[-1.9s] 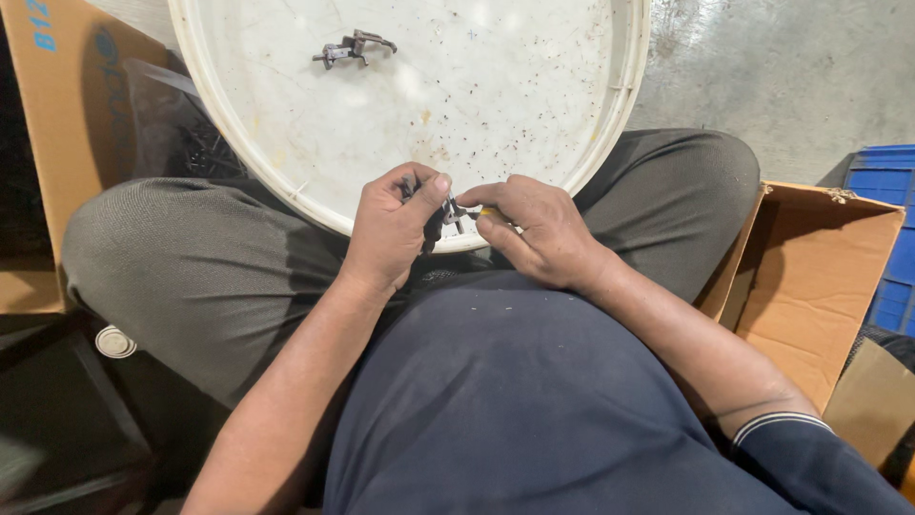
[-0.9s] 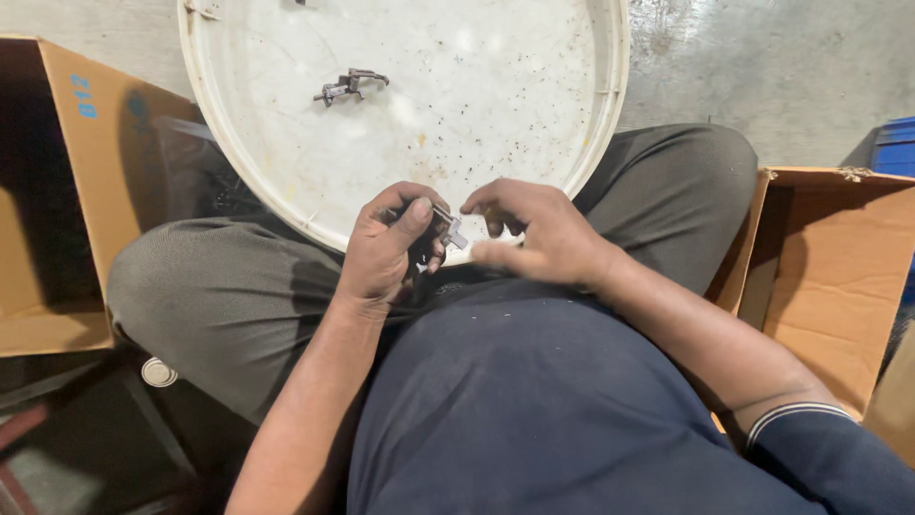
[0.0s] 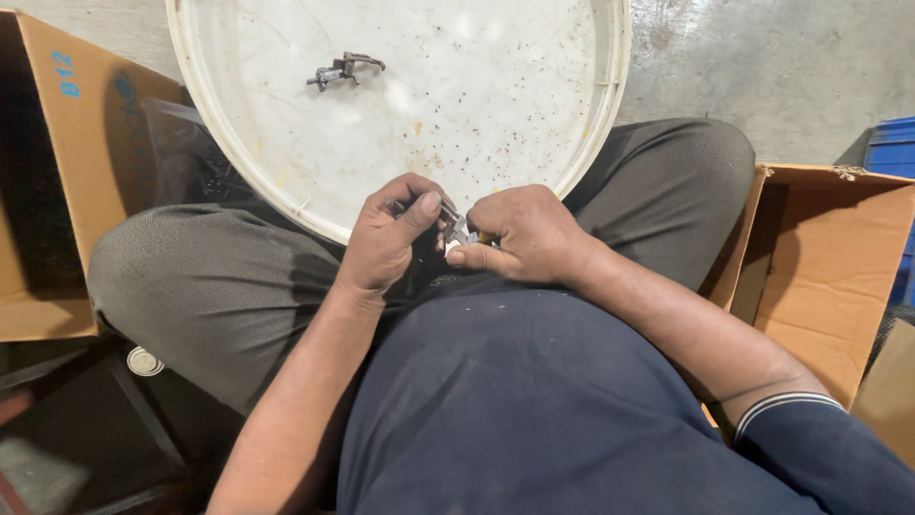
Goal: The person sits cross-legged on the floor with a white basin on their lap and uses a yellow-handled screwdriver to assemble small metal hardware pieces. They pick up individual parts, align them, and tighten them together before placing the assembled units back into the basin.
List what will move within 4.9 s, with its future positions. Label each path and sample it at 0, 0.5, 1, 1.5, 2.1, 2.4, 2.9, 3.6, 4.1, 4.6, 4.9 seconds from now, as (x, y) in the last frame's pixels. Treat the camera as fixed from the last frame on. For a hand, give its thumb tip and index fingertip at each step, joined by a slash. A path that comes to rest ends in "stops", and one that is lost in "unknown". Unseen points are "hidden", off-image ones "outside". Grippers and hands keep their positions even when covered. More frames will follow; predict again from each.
yellow-handled tool: (483, 236) (493, 191) (489, 206) (492, 194) (493, 199) (439, 139) (431, 80) (489, 140) (448, 172) (461, 167) (463, 153)
small dark bracket piece: (455, 229) (453, 212) (460, 206) (459, 202) (453, 211) hidden hidden hidden hidden hidden hidden
small dark bracket piece: (360, 61) (360, 61) (360, 61) (360, 61) (360, 61) (360, 61) (407, 103) (453, 144) (405, 189) (408, 171) (413, 171)
handful of dark hardware pieces: (427, 249) (436, 250) (437, 247) (440, 248) (423, 242) (373, 221) (311, 195) hidden hidden hidden hidden
left hand: (436, 199)/(442, 206) (443, 201)/(453, 209) (447, 200)/(456, 216) (445, 199)/(455, 215) (403, 184)/(424, 188) (326, 176)/(359, 167) (324, 182)/(313, 153) (351, 179)/(301, 132) (396, 160)/(400, 188) (412, 178)/(410, 181) (419, 189)/(413, 179)
right hand: (450, 265)/(494, 240) (458, 222)/(475, 197) (452, 223)/(499, 217) (454, 224)/(496, 206) (462, 222)/(464, 206) (416, 157)/(411, 130) (417, 100)/(430, 82) (471, 152)/(470, 145) (427, 184)/(434, 180) (437, 157)/(433, 167) (443, 150)/(437, 159)

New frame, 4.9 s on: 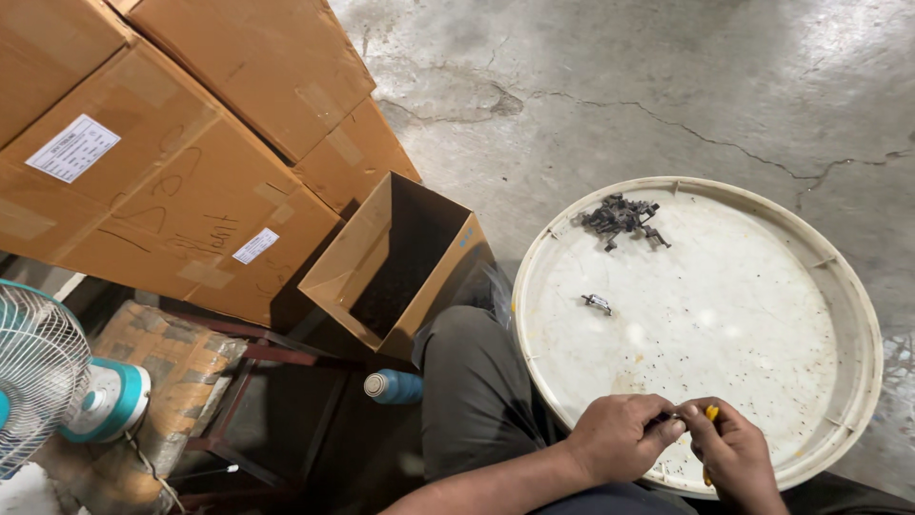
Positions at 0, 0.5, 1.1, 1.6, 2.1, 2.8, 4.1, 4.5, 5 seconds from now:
yellow-handled tool: (711, 426) (704, 429) (694, 456) (688, 445) (675, 401) (659, 399) (722, 395) (753, 406) (743, 378)
small dark bracket piece: (668, 416) (657, 431) (672, 452) (664, 437) (633, 388) (639, 391) (675, 395) (701, 405) (670, 353)
handful of dark hardware pieces: hidden hidden hidden hidden hidden hidden hidden (666, 425) (657, 376)
left hand: (680, 431)/(673, 421) (641, 415)/(647, 427) (662, 431)/(661, 446) (650, 413)/(650, 428) (626, 371)/(628, 386) (633, 376)/(637, 390) (665, 384)/(670, 395) (687, 393)/(700, 394) (665, 340)/(683, 344)
right hand: (692, 414)/(682, 419) (671, 450)/(698, 434) (670, 463)/(700, 464) (670, 451)/(692, 449) (677, 407)/(678, 402) (660, 404)/(665, 401) (692, 398)/(693, 398) (723, 402)/(724, 408) (750, 391)/(731, 354)

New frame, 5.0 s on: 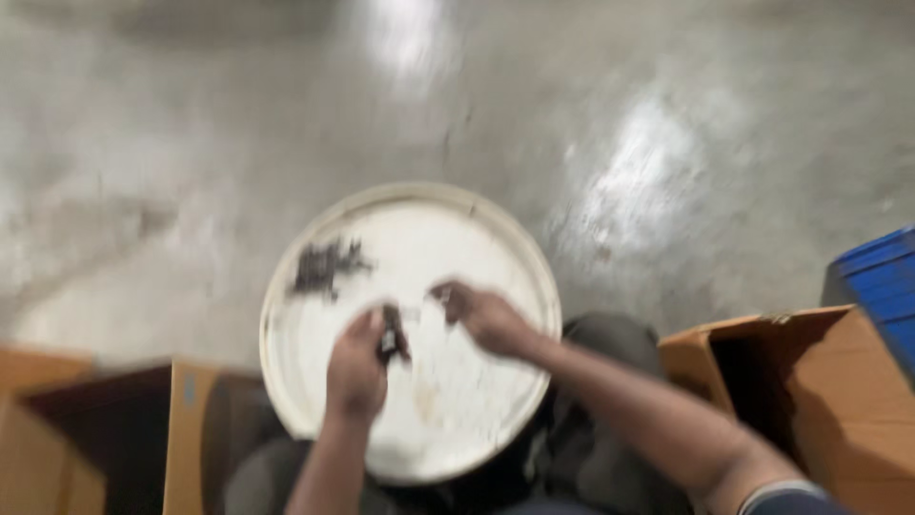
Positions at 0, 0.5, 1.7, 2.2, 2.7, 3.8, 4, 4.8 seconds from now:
yellow-handled tool: (448, 298) (432, 275) (436, 278) (437, 283) (436, 279) (436, 287) (438, 279) (432, 281)
small dark bracket piece: (390, 318) (408, 281) (410, 285) (410, 284) (410, 286) (407, 292) (409, 291) (407, 300)
handful of dark hardware pieces: (393, 343) hidden hidden hidden hidden hidden (401, 315) (403, 317)
left hand: (379, 310)/(396, 302) (394, 279)/(405, 278) (395, 280)/(407, 288) (394, 280)/(408, 289) (395, 281)/(408, 291) (391, 282)/(404, 292) (388, 283)/(401, 292) (396, 279)/(407, 295)
right hand: (456, 304)/(431, 285) (409, 304)/(435, 283) (411, 297)/(447, 286) (410, 296)/(446, 290) (408, 296)/(446, 286) (413, 299)/(446, 294) (419, 293)/(431, 289) (414, 327)/(424, 288)

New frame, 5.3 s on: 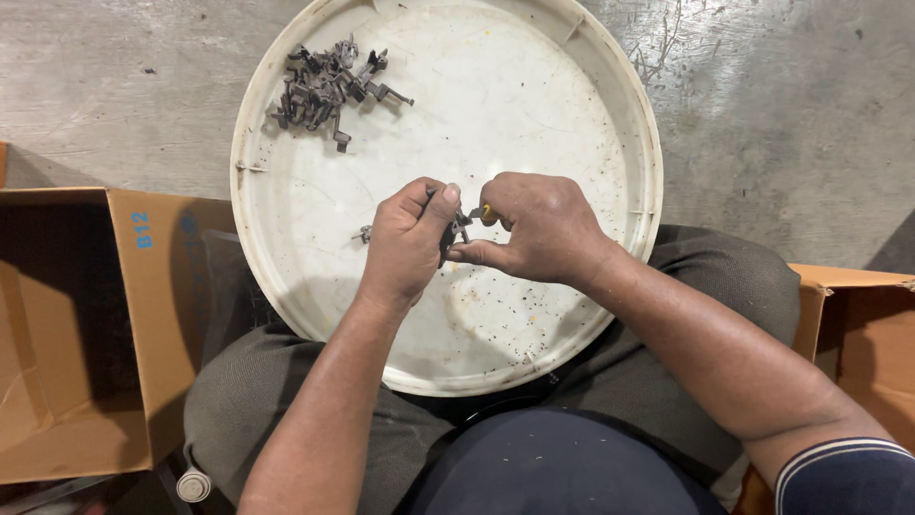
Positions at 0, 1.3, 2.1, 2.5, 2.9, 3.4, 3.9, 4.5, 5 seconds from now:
yellow-handled tool: (488, 210) (484, 216) (509, 184) (496, 200) (499, 204) (497, 208) (502, 195) (504, 195) (506, 204)
small dark bracket piece: (457, 223) (457, 226) (469, 216) (462, 216) (467, 206) (469, 207) (463, 206) (454, 209) (466, 211)
handful of dark hardware pieces: hidden hidden hidden (442, 247) (455, 252) (455, 251) (456, 249) (454, 238) (461, 229)
left hand: (453, 188)/(459, 210) (454, 190)/(460, 213) (465, 192)/(471, 205) (448, 195)/(458, 203) (453, 195)/(469, 217) (453, 193)/(468, 220) (450, 193)/(465, 214) (441, 189)/(446, 181) (457, 197)/(445, 173)
right hand: (452, 257)/(499, 223) (451, 262)/(501, 230) (488, 207)/(495, 206) (458, 241)/(498, 209) (460, 231)/(515, 217) (461, 228)/(513, 224) (464, 232)/(494, 213) (480, 224)/(474, 201) (476, 242)/(479, 220)

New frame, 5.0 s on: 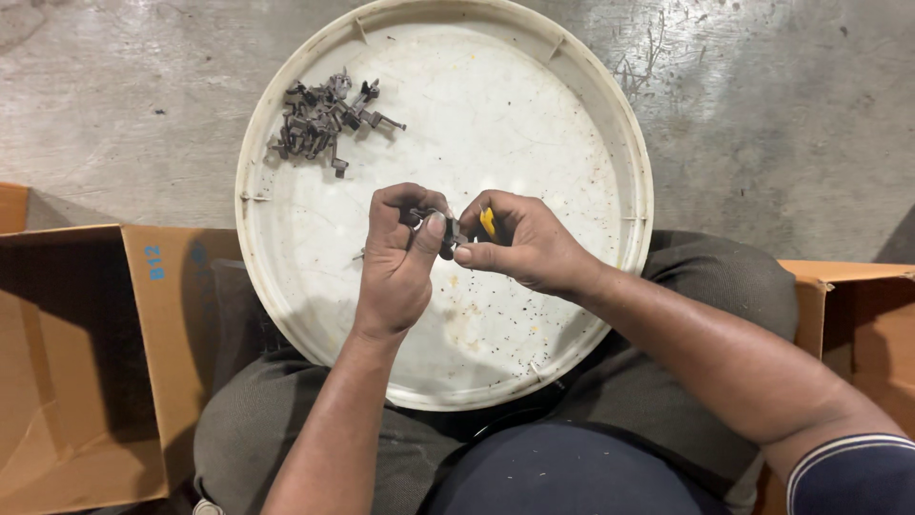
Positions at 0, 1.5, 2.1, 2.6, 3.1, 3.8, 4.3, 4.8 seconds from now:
yellow-handled tool: (488, 222) (492, 206) (397, 244) (508, 272) (510, 305) (498, 289) (492, 297) (492, 293)
small dark bracket piece: (449, 232) (326, 192) hidden hidden hidden hidden hidden hidden
small dark bracket piece: (359, 255) (359, 255) (357, 271) (473, 323) (482, 335) stops
handful of dark hardware pieces: (445, 249) (345, 211) (299, 264) hidden hidden hidden hidden hidden
left hand: (438, 219)/(425, 197) (309, 187)/(308, 176) (276, 200)/(266, 195) (469, 279)/(468, 278) (450, 280)/(458, 306) (458, 280)/(459, 312) stops
right hand: (460, 261)/(462, 239) (463, 240)/(480, 225) (392, 260)/(397, 244) (476, 295)/(478, 284) (484, 319)/(466, 290) (467, 324)/(502, 293) (466, 320)/(504, 304) (465, 318)/(504, 303)

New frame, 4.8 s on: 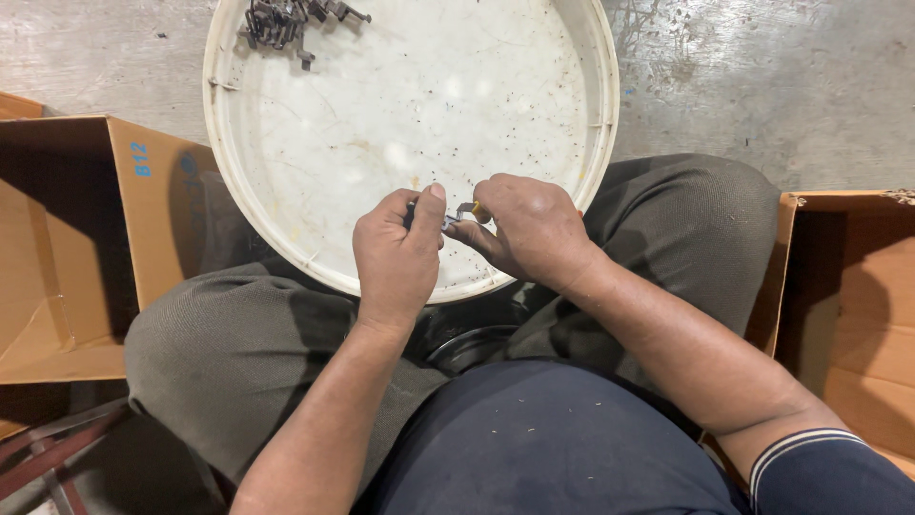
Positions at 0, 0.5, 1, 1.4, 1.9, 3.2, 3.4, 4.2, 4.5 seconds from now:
yellow-handled tool: (476, 207) (476, 213) (489, 192) (487, 189) (481, 215) (485, 201) (485, 194) (487, 204) (488, 204)
small dark bracket piece: (449, 222) (448, 219) (447, 215) (444, 204) (453, 216) (454, 209) (454, 208) (449, 213) (447, 214)
left hand: (438, 187)/(444, 220) (435, 187)/(444, 219) (429, 189)/(443, 207) (426, 196)/(438, 195) (437, 212)/(448, 208) (429, 200)/(447, 215) stops
right hand: (448, 232)/(489, 219) (451, 230)/(492, 226) (460, 214)/(463, 205) (449, 232)/(477, 201) (446, 234)/(496, 225) (450, 222)/(501, 214) stops

